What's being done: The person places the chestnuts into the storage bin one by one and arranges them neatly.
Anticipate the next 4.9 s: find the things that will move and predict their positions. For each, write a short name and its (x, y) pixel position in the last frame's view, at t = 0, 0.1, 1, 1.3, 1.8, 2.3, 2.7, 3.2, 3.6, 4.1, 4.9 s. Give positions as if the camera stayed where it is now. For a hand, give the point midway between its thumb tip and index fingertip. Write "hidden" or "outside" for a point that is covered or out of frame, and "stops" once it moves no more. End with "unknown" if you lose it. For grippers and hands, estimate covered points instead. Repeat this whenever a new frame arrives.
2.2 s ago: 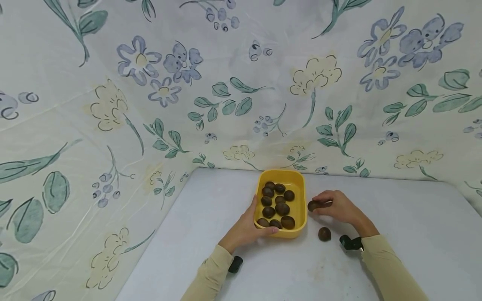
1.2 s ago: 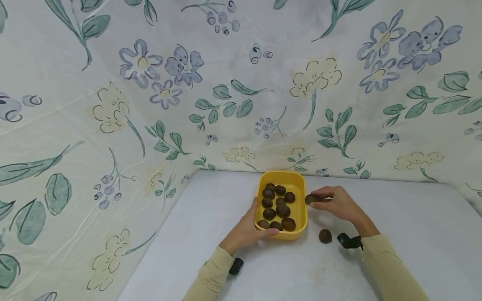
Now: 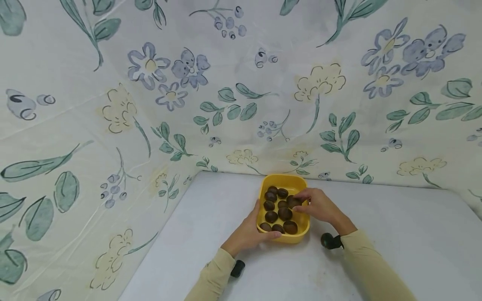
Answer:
right hand: (280, 203) (279, 204) (279, 209) (279, 208) (278, 207) (282, 198) (296, 197) (314, 210) (319, 222) (315, 234) (312, 238)

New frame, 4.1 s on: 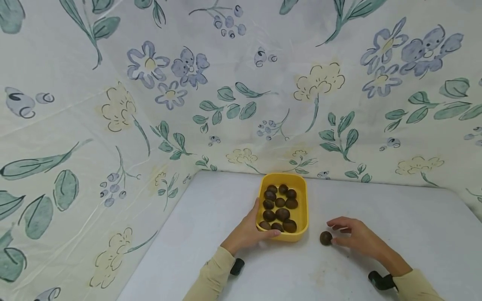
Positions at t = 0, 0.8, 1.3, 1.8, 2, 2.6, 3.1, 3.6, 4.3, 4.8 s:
round brown chestnut: (325, 238) (326, 238) (325, 239) (325, 234) (325, 231) (320, 221) (313, 212) (307, 208) (304, 208) (300, 206)
right hand: (314, 233) (310, 237) (309, 238) (308, 233) (308, 230) (304, 219) (297, 211) (292, 208) (288, 206) (283, 206)

